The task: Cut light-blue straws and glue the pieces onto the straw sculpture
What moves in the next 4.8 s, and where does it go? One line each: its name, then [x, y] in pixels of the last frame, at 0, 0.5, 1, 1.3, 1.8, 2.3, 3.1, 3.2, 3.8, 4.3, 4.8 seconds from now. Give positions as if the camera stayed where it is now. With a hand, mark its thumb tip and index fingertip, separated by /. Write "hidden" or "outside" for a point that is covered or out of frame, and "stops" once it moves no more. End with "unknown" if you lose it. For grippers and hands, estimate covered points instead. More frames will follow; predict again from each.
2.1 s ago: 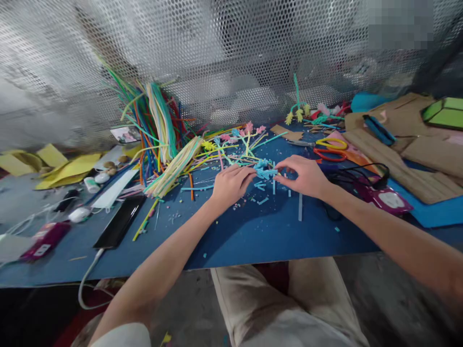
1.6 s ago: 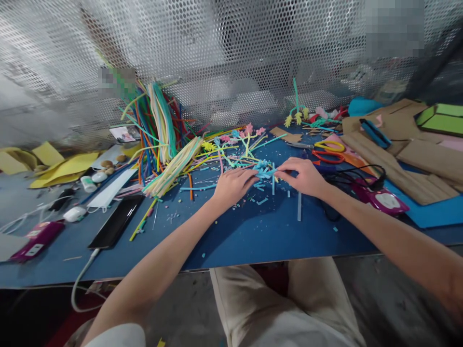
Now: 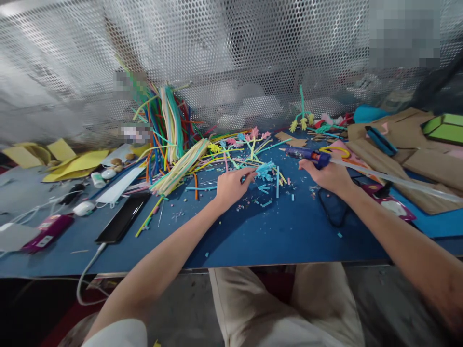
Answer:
dark blue hot glue gun: [313, 156] [309, 168] [306, 171] [305, 172] [305, 172] [304, 171] [306, 172] [306, 172] [305, 172] [305, 172] hidden
left hand: [254, 175]/[255, 171] [254, 175]/[256, 171] [255, 175]/[256, 170] [255, 175]/[257, 170] [255, 176]/[258, 171] [255, 176]/[258, 171] [252, 171]/[254, 168] [253, 171]/[254, 168] [253, 172]/[255, 169] [256, 177]/[258, 173] [259, 182]/[261, 179]
right hand: [300, 163]/[304, 171] [295, 173]/[304, 180] [292, 176]/[304, 183] [290, 178]/[306, 186] [290, 178]/[309, 187] [289, 179]/[315, 184] [301, 177]/[294, 171] [284, 189]/[282, 189] [286, 183]/[286, 185] [288, 173]/[294, 162] [284, 180]/[287, 170]

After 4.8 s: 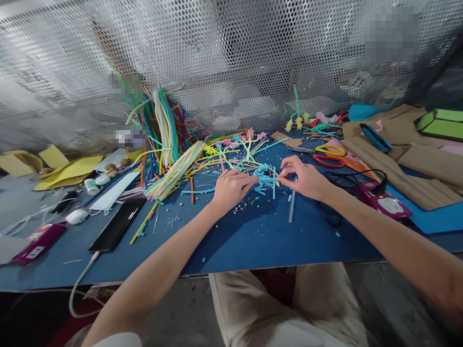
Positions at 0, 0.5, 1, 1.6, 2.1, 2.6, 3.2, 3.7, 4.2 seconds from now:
dark blue hot glue gun: hidden hidden hidden [304, 171] [300, 154] [296, 162] [293, 169] [288, 174] [291, 168]
left hand: [256, 183]/[257, 180] [256, 184]/[258, 180] [256, 184]/[259, 181] [251, 177]/[253, 176] [248, 175]/[251, 174] stops
right hand: [280, 180]/[283, 170] [280, 181]/[284, 173] [280, 182]/[280, 171] [306, 178]/[307, 161] [300, 164]/[304, 156] [298, 175]/[294, 164] [289, 184]/[289, 172] [285, 189]/[285, 178] [287, 175]/[286, 170]

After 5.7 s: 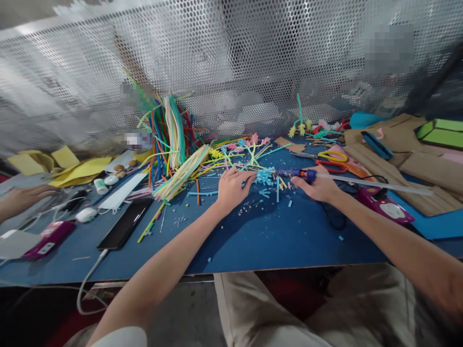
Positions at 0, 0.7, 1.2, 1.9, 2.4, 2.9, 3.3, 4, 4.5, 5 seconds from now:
short light-blue straw piece: hidden hidden hidden hidden hidden [271, 192] [271, 187] [280, 179] stops
right hand: [291, 179]/[298, 188] [291, 180]/[302, 190] [290, 180]/[306, 190] [304, 178]/[302, 166] [271, 208]/[263, 197] [276, 194]/[270, 194] [277, 193]/[273, 193] [285, 181]/[285, 182] stops

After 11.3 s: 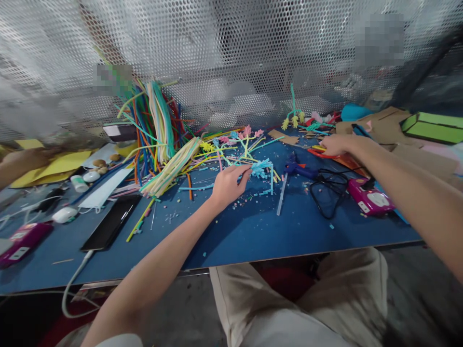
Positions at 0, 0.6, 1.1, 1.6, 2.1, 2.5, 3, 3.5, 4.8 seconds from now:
light-blue branched straw sculpture: [260, 168] [255, 159] [249, 154] [251, 156] [251, 159] [250, 158] [251, 160] [252, 158] [258, 164]
scissors with yellow and red handles: hidden [300, 126] [293, 155] [287, 161] [287, 162] [286, 163] [285, 164] [287, 160] [315, 150]
left hand: [250, 173]/[252, 168] [244, 167]/[247, 167] [240, 163]/[242, 162] [242, 164]/[244, 163] [242, 165]/[244, 163] [243, 166]/[244, 163] [245, 166]/[245, 165] [246, 166]/[246, 167] [247, 169]/[248, 166]

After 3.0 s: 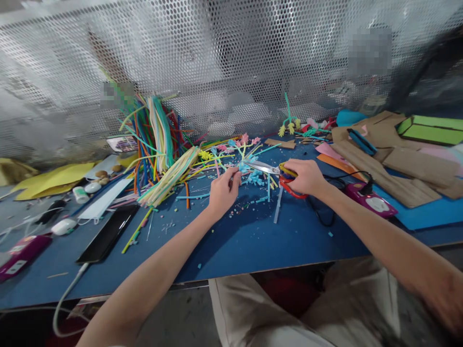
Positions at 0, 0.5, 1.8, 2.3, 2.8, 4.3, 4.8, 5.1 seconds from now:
light-blue branched straw sculpture: [246, 168] [247, 166] [254, 172] [259, 175] stops
scissors with yellow and red handles: [280, 172] [281, 167] [310, 156] [324, 170] stops
left hand: [240, 175]/[240, 174] [240, 174]/[242, 175] [243, 177]/[244, 174] [248, 181]/[250, 177] [250, 184]/[252, 180] stops
right hand: [283, 178]/[287, 177] [286, 171]/[288, 170] [309, 159]/[318, 153] [276, 178]/[272, 171] [273, 178]/[270, 176] [273, 180]/[271, 182] [272, 179]/[272, 180] [272, 177]/[272, 178]

